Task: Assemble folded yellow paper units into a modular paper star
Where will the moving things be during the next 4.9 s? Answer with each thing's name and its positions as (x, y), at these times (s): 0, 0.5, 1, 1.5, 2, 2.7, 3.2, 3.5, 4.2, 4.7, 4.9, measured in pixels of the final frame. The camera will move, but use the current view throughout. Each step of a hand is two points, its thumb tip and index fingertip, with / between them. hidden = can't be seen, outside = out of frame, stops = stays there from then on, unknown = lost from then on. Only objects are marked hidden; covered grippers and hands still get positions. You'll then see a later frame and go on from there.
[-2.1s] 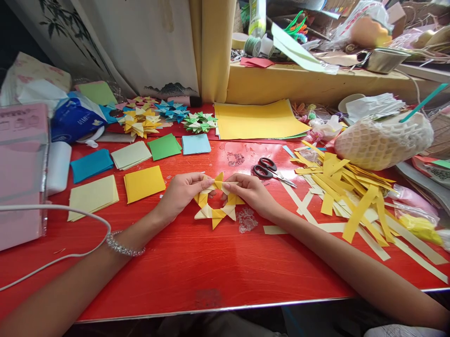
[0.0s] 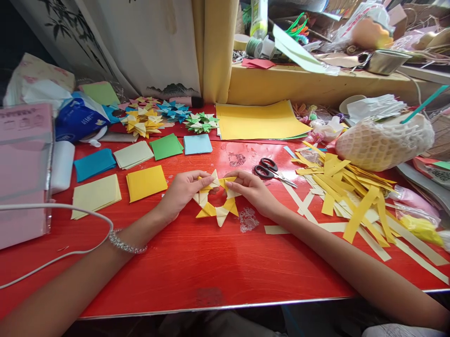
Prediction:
left hand: (216, 177)/(216, 180) (218, 182)/(218, 187) (216, 180)/(216, 181) (219, 184)/(219, 187) (217, 181)/(214, 183) (213, 174)/(211, 174) (219, 184)/(217, 189) (217, 181)/(215, 187) (217, 180)/(216, 183) (217, 181)/(217, 184) (220, 183)/(219, 188)
right hand: (229, 184)/(224, 183) (228, 184)/(224, 184) (228, 184)/(225, 179) (227, 187)/(227, 193) (226, 188)/(224, 192) (228, 184)/(226, 189) (226, 189)/(224, 193) (228, 184)/(229, 191) (229, 187)/(222, 174) (230, 184)/(224, 170) (229, 185)/(224, 171)

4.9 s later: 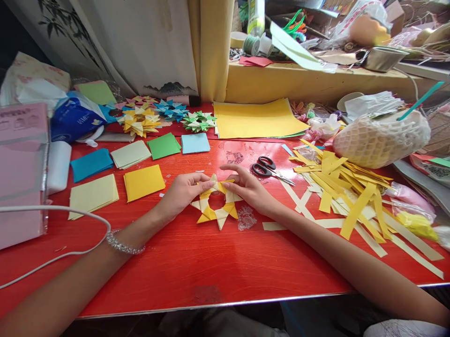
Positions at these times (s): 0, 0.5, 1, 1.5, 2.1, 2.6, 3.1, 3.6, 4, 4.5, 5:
yellow and cream paper star: (217, 200) (213, 198) (213, 193) (212, 196) (213, 194) (212, 195) (221, 195) (220, 198) (214, 187) (213, 202) (215, 200)
left hand: (217, 182)/(217, 186) (215, 180)/(215, 184) (212, 175)/(213, 179) (213, 176)/(213, 181) (212, 175)/(212, 179) (213, 177)/(211, 181) (216, 182)/(215, 190) (217, 184)/(212, 195) (212, 176)/(212, 179) (217, 183)/(213, 190) (214, 179)/(213, 188)
right hand: (227, 184)/(221, 169) (224, 189)/(217, 171) (225, 186)/(219, 170) (225, 186)/(218, 175) (225, 184)/(222, 187) (225, 185)/(221, 181) (230, 179)/(227, 172) (229, 181)/(227, 176) (227, 181)/(222, 181) (223, 189)/(220, 194) (225, 184)/(222, 187)

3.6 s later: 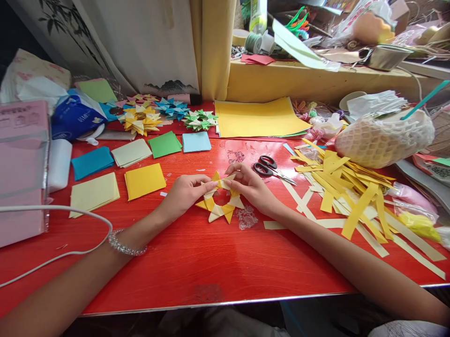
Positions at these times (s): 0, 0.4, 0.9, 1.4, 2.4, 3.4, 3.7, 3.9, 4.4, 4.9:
yellow and cream paper star: (221, 198) (215, 186) (214, 201) (216, 199) (214, 196) (213, 191) (213, 198) (215, 196) (215, 195) (214, 174)
left hand: (219, 183)/(213, 194) (213, 175)/(213, 178) (218, 182)/(214, 189) (215, 178)/(214, 187) (212, 173)/(212, 172) (210, 172)/(208, 171) (215, 178)/(214, 181) (214, 176)/(212, 180) (213, 176)/(213, 179) (204, 167)/(202, 176)
right hand: (230, 180)/(228, 175) (228, 180)/(223, 180) (224, 188)/(221, 193) (226, 183)/(223, 186) (227, 183)/(221, 171) (226, 184)/(221, 163) (224, 189)/(218, 168) (224, 186)/(224, 192) (224, 184)/(222, 188) (234, 171)/(229, 169)

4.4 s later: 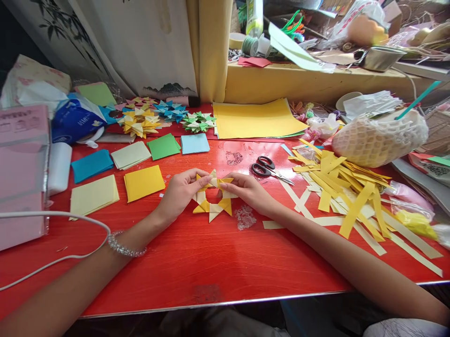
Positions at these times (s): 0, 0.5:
yellow and cream paper star: (214, 196) (212, 175)
left hand: (211, 177)/(211, 180) (203, 169)/(201, 177)
right hand: (223, 185)/(221, 189) (232, 172)/(228, 170)

